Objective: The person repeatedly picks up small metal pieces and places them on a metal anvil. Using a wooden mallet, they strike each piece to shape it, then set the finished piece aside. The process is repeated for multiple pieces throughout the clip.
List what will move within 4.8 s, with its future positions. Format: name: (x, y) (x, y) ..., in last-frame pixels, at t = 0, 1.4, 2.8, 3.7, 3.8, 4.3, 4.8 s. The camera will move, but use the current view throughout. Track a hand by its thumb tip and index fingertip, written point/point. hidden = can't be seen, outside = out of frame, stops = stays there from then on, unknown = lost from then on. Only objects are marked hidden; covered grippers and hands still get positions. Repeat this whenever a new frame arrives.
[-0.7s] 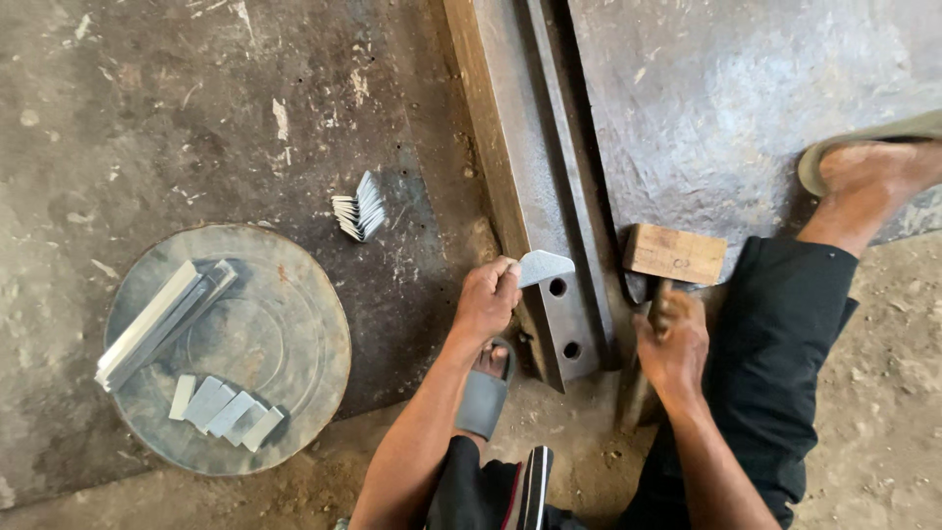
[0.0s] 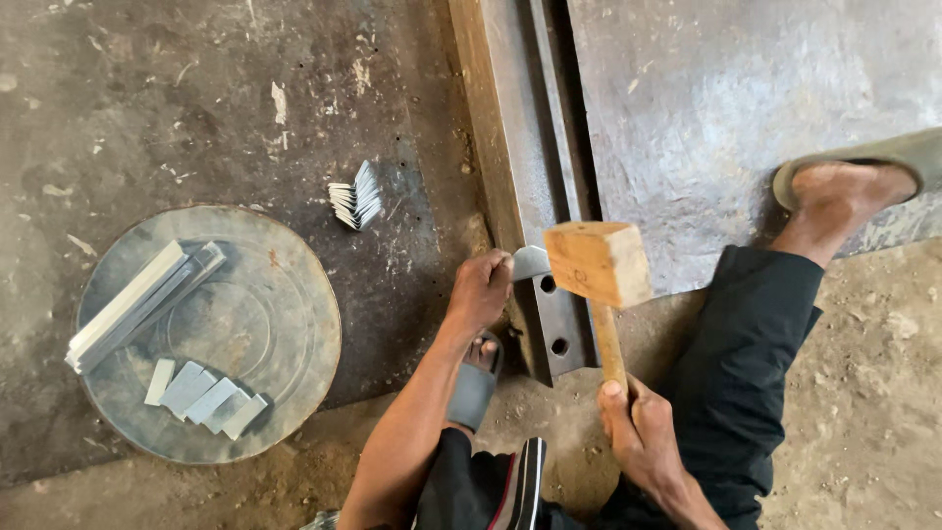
wooden mallet: (599, 280) (577, 240) (628, 272) (630, 252) (730, 267) (569, 270) (686, 265)
small sheet-metal piece: (530, 264) (534, 262) (539, 260) (534, 260) (536, 263) (505, 256) (472, 248)
left hand: (508, 262)/(511, 274) (510, 260)/(512, 259) (515, 256)/(510, 262) (514, 256)/(520, 268) (519, 255)/(514, 273) (509, 264)/(506, 270) (458, 254)/(462, 264)
right hand: (613, 389)/(606, 415) (600, 379)/(607, 401) (628, 387)/(612, 406) (636, 360)/(608, 392) (649, 358)/(622, 382) (606, 375)/(612, 407) (661, 352)/(638, 380)

